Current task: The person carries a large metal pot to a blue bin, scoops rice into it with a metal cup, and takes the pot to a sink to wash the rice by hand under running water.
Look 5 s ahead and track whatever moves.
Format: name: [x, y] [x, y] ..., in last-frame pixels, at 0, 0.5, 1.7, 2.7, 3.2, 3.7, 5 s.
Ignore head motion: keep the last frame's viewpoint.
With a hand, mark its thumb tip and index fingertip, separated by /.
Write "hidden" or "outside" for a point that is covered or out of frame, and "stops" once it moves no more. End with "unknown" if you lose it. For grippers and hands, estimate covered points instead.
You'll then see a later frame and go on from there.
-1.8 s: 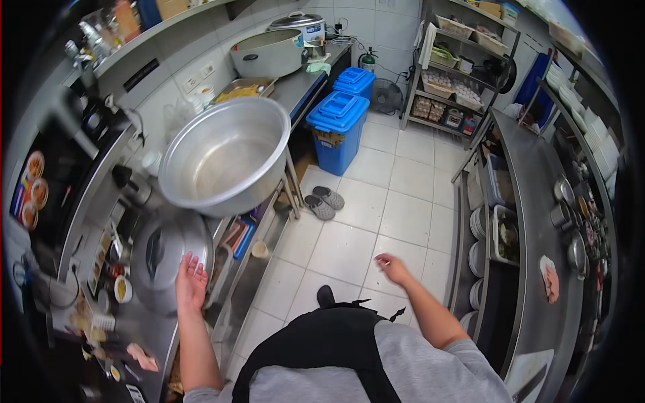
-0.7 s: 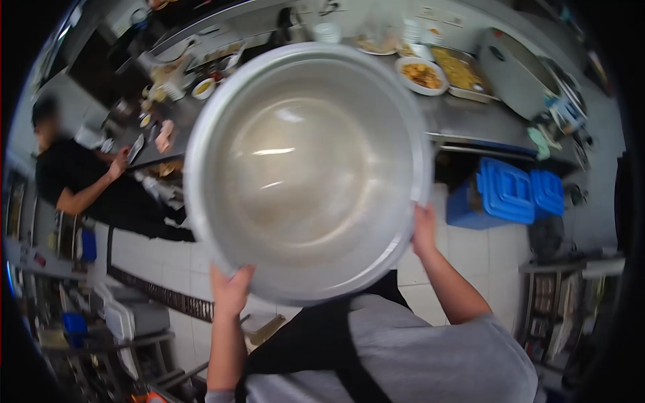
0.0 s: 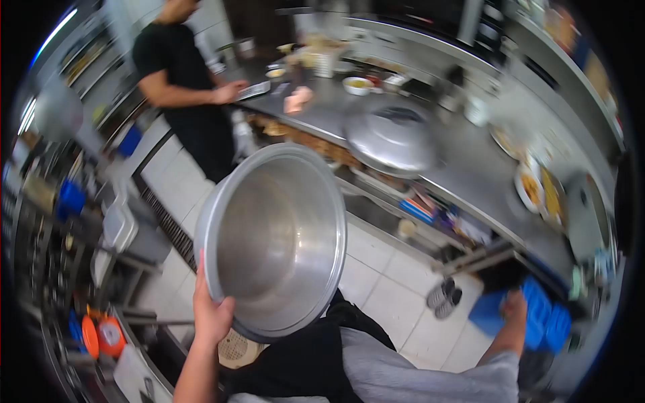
large metal pot: [272, 242] [142, 201] [101, 166] [108, 116] [119, 100] [129, 85] [189, 45]
left hand: [226, 296]/[212, 255] [146, 255]/[130, 239] [95, 167]/[89, 167] [97, 120]/[96, 118] [106, 106]/[106, 104] [117, 88]/[117, 86] [180, 43]/[183, 40]
right hand: [514, 285]/[509, 286] [246, 200]/[244, 219] [133, 161]/[135, 168] [127, 128]/[127, 130] [130, 116]/[130, 119] [138, 99]/[139, 102] [188, 64]/[187, 65]

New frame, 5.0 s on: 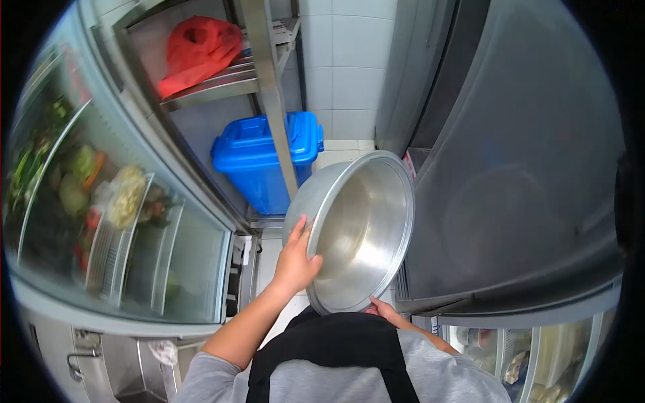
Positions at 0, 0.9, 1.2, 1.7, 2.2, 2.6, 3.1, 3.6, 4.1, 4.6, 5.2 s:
large metal pot: [353, 232] [346, 196] [335, 210] [316, 232] [264, 262] [258, 256] [283, 274] [305, 278] [302, 275] [289, 278] [287, 266]
blue plastic bin lid: [266, 140] [266, 140] [266, 140] [257, 140] [253, 141] [251, 140] [264, 142] [263, 149] [259, 139] [320, 102] [309, 32]
left hand: [317, 255]/[313, 222] [325, 211]/[311, 204] [322, 231]/[307, 224] [306, 256]/[290, 250] [262, 294]/[243, 295] [268, 290]/[255, 295] [312, 295]/[302, 309] [339, 293]/[335, 306] [334, 293]/[329, 307] [311, 305]/[299, 317] [303, 293]/[295, 305]
right hand: [371, 294]/[362, 300] [371, 178]/[377, 178] [321, 134]/[324, 135] [318, 146]/[310, 154] [314, 137]/[308, 147] [287, 120]/[295, 119] [218, 136]/[220, 136] [211, 146]/[216, 139] [259, 134]/[256, 132] [298, 89]/[307, 89] [306, 6]/[307, 4]

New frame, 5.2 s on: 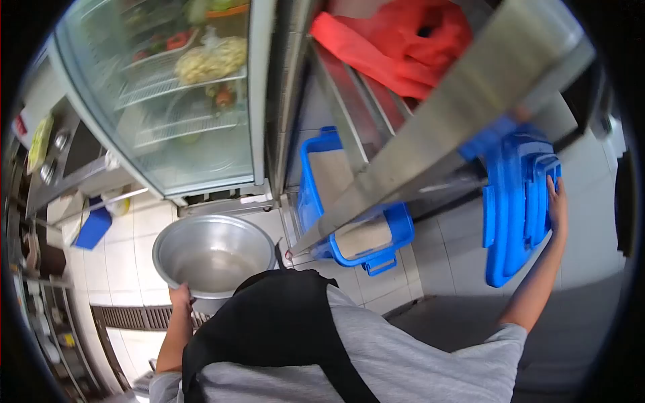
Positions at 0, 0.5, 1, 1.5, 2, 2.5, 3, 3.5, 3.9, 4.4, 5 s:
large metal pot: [215, 258] [223, 252] [217, 259] [209, 237] [216, 234] [216, 234] [226, 228] stops
blue plastic bin lid: [519, 201] [490, 142] [496, 142] stops
metal cup: hidden [365, 206] [365, 206] [365, 206] [363, 196] [341, 168] [333, 178] [352, 182] [354, 162] [279, 149] [338, 191]
left hand: [186, 281]/[178, 273] [199, 286]/[187, 274] [186, 288]/[172, 274] [177, 280]/[168, 269] [184, 287]/[176, 277] [186, 287]/[179, 278] [189, 282]/[183, 272] stops
right hand: [554, 175]/[558, 174] [515, 117]/[517, 108] [427, 267]/[425, 266] [381, 220]/[380, 221] [360, 204]/[364, 210] [344, 176]/[357, 153] [328, 182]/[334, 170] [364, 182]/[358, 186] [370, 162]/[364, 163] [293, 181]/[308, 149] [333, 194]/[338, 185]

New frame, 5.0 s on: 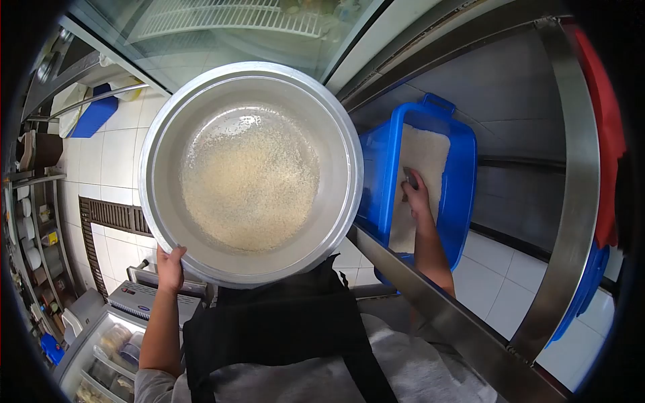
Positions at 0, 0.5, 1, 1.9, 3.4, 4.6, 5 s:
metal cup: [410, 179] [436, 191] [445, 171] [414, 188] [403, 189] [420, 172] [435, 165]
right hand: [403, 180]/[411, 169] [450, 203]/[435, 193] [437, 240]/[499, 203] [418, 201]/[417, 188] [392, 193]/[404, 179] [422, 252]/[475, 226] [420, 179]/[436, 163]

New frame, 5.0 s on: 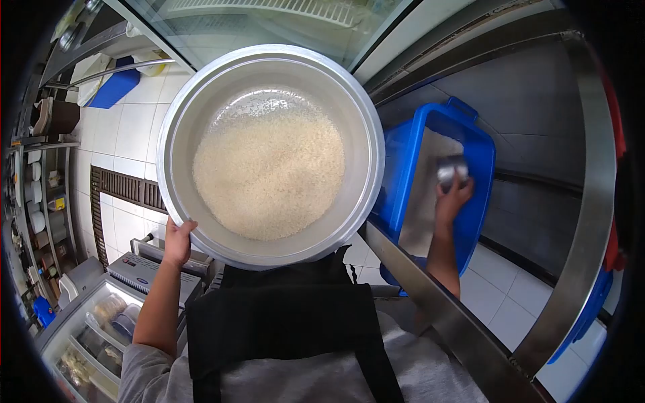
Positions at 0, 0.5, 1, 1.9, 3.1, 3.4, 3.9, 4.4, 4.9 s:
large metal pot: [270, 156] [272, 156] [271, 157] [270, 157] [174, 179] [116, 169] [42, 95] [92, 12] hidden
metal cup: [451, 171] [426, 191] [463, 187] [446, 178] [446, 178] hidden hidden hidden hidden
left hand: [194, 222]/[189, 202] [194, 222]/[190, 203] [194, 223]/[190, 204] [195, 222]/[191, 204] [138, 260]/[131, 247] [106, 242]/[102, 233] [20, 155]/[20, 150] unknown
right hand: [436, 182]/[454, 167] [438, 202]/[433, 193] [482, 205]/[470, 190] [429, 263]/[438, 249] [230, 135]/[239, 123] [128, 109]/[133, 97] unknown

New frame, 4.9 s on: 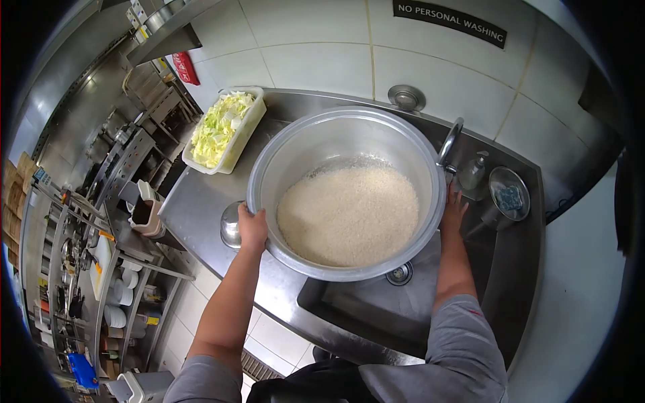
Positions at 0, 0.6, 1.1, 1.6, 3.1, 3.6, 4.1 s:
large metal pot: [347, 193] [339, 173] [333, 171] stops
chrome gooseneck faucet: [453, 139] [439, 116] [445, 134] [445, 134] [451, 122] [470, 145] [555, 340]
left hand: [262, 207]/[249, 199] [261, 185]/[254, 179] [255, 168]/[247, 162] [335, 266]/[337, 245] [419, 121]/[423, 103] [456, 143]/[454, 112] outside
right hand: [441, 201]/[448, 182] [404, 129]/[410, 135] [409, 278]/[421, 262] outside outside outside outside

